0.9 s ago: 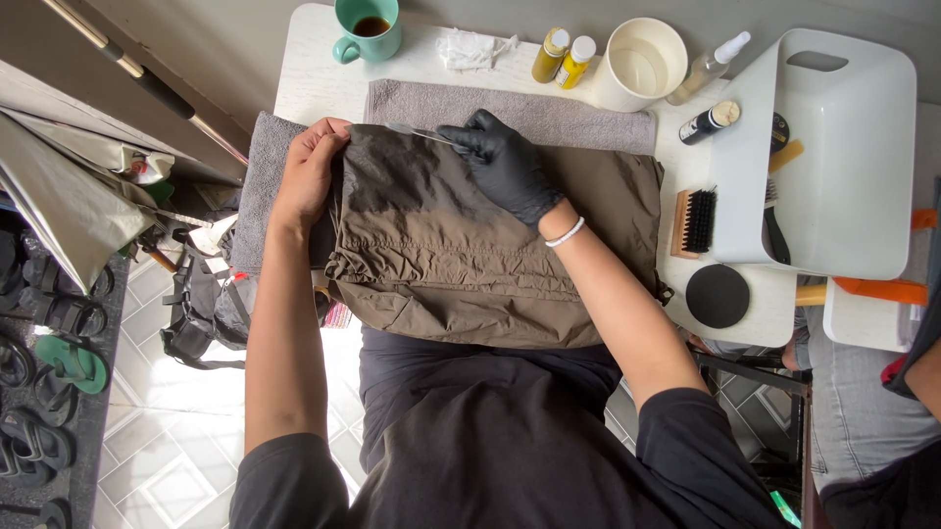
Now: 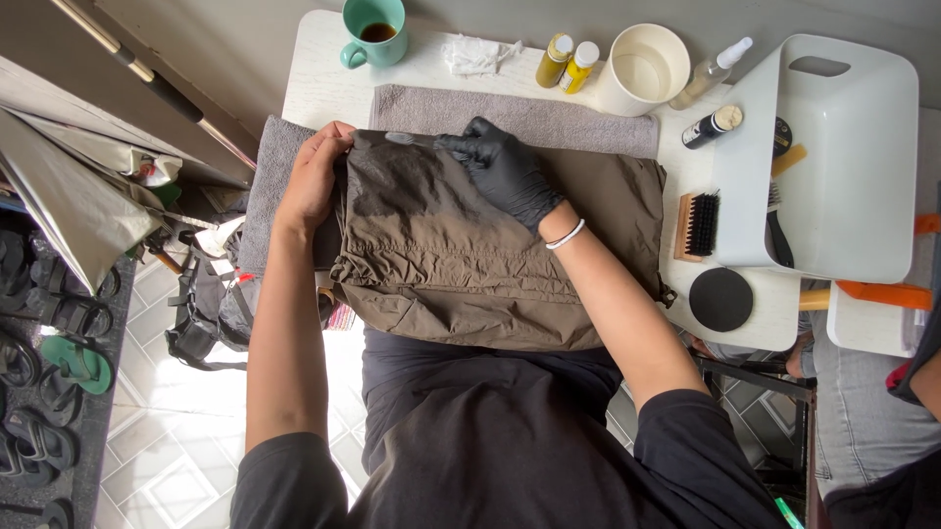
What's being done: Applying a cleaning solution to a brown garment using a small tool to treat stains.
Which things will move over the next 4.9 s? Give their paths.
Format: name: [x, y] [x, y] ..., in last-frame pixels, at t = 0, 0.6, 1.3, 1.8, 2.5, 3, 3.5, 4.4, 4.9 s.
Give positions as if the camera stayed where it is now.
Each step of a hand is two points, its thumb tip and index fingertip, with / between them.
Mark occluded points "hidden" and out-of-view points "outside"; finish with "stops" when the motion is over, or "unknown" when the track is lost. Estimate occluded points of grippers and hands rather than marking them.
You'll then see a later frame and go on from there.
small clear toothbrush: [425, 141] [441, 148] [450, 142] [441, 153] [421, 141] [463, 181] [466, 149] [460, 180] [454, 186]
left hand: [353, 138]/[364, 146] [359, 141]/[370, 147] [356, 144]/[368, 148] [358, 144]/[371, 149] [357, 143]/[368, 148] [338, 127]/[342, 123] [347, 182]/[323, 153] [465, 252]/[459, 241] [435, 248]/[378, 229]
right hand: [458, 151]/[439, 144] [463, 154]/[450, 146] [476, 151]/[462, 139] [469, 158]/[454, 152] [452, 154]/[433, 143] [478, 193]/[469, 185] [489, 163]/[473, 151] [485, 186]/[476, 180] [478, 194]/[465, 190]

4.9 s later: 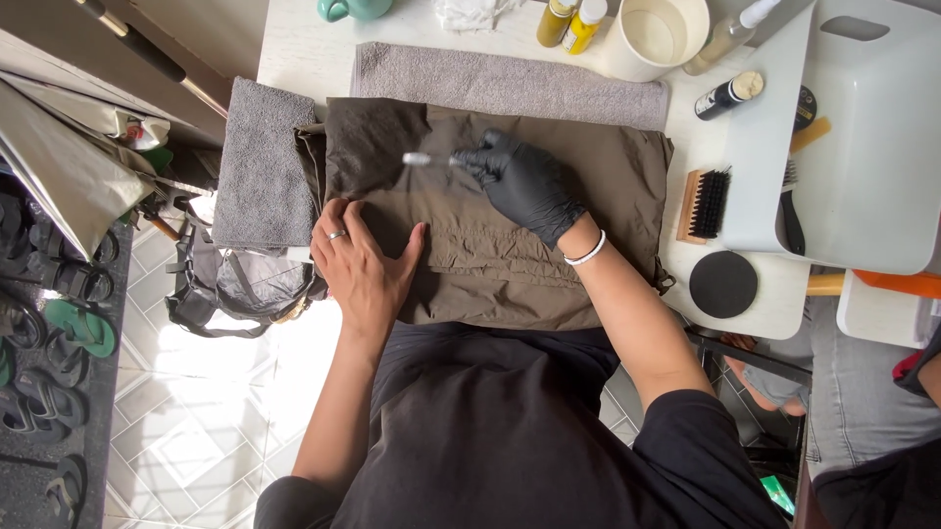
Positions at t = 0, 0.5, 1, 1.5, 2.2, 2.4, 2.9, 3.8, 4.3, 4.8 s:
small clear toothbrush: [441, 160] [447, 181] [419, 174] [379, 155] [405, 159] [437, 155] [451, 194] [475, 210] [444, 141] [438, 145]
left hand: [421, 226]/[359, 206] [416, 224]/[340, 201] [416, 227]/[347, 207] [423, 227]/[332, 198] [421, 227]/[340, 198] [417, 227]/[349, 201] [424, 228]/[398, 206] [442, 238]/[434, 218] [446, 235]/[428, 229] [446, 233]/[419, 239]
right hand: [466, 169]/[453, 165] [469, 183]/[457, 177] [445, 178]/[433, 168] [410, 160]/[396, 156] [433, 164]/[421, 160] [462, 161]/[452, 157] [474, 195]/[466, 191] [489, 223]/[481, 216] [465, 169]/[455, 149] [459, 174]/[448, 151]

